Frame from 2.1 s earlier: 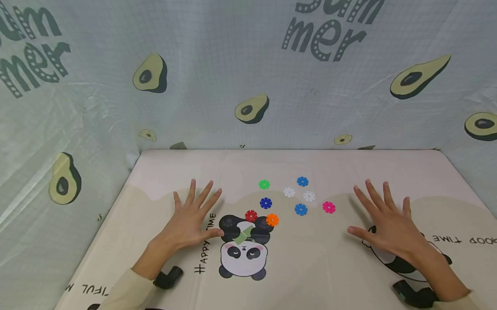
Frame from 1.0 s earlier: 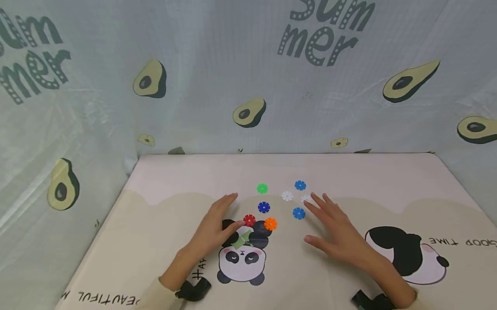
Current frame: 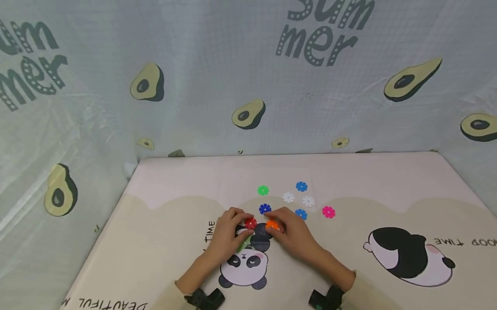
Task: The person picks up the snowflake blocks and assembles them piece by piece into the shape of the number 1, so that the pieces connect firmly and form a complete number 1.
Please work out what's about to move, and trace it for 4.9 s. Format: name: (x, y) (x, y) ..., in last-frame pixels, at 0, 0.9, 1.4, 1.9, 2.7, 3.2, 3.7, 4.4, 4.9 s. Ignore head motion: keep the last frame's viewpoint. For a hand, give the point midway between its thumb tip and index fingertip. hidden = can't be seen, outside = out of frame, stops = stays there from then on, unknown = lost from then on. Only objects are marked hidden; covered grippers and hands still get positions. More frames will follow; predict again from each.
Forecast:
red snowflake block: (251, 223) (250, 229) (249, 227) (251, 225) (257, 227) (258, 231) stops
left hand: (251, 224) (250, 228) (249, 227) (249, 225) (251, 229) (252, 233) stops
right hand: (262, 223) (269, 228) (267, 232) (266, 227) (265, 222) (264, 226) stops

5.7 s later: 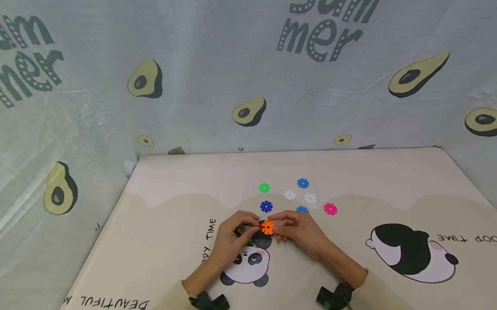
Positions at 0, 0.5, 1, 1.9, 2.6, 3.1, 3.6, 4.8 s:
light blue snowflake block: (302, 209) (302, 209) (302, 209) hidden (302, 211) (303, 213) (304, 214) (283, 214)
right hand: (268, 223) (268, 224) (266, 225) (282, 212) (299, 212) (299, 212) (296, 213) (281, 212)

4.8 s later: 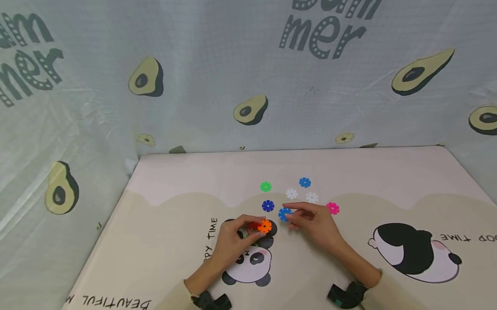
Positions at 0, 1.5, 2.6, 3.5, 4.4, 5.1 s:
light blue snowflake block: (285, 214) (276, 224) (275, 225) stops
right hand: (283, 211) (274, 224) (273, 225) (272, 228) stops

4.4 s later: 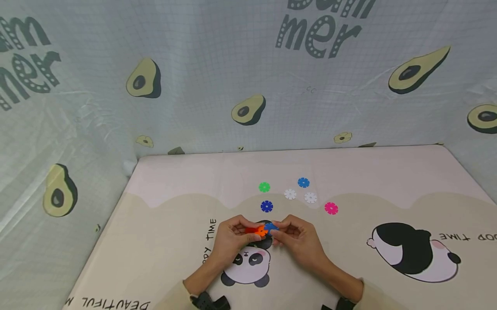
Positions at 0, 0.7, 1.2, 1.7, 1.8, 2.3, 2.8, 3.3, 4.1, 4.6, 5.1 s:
right hand: (269, 232) (269, 231) (273, 228) (273, 230) (273, 231) (283, 219) (318, 203) (330, 205) (329, 207) (329, 206) (318, 207)

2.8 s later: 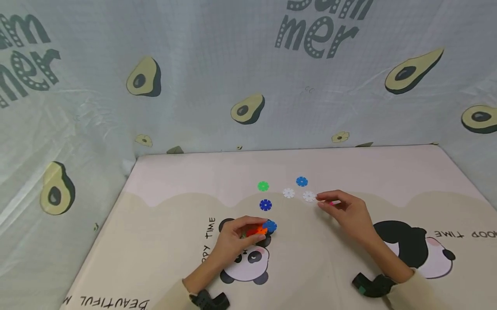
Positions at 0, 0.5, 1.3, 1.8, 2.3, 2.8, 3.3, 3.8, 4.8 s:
pink snowflake block: (329, 205) (329, 205) (330, 205) (330, 204) (321, 206) (306, 208) (291, 214) (284, 221) (282, 224)
right hand: (316, 201) (328, 203) (327, 206) (327, 204) (317, 206) (302, 209) (288, 215) (279, 222) (279, 225)

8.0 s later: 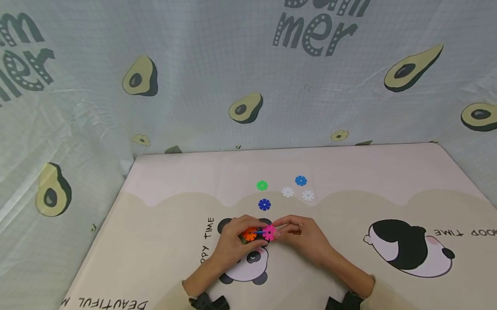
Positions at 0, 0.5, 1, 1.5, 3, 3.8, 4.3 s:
right hand: (270, 229) (269, 231) (269, 233) (289, 210) (306, 196) stops

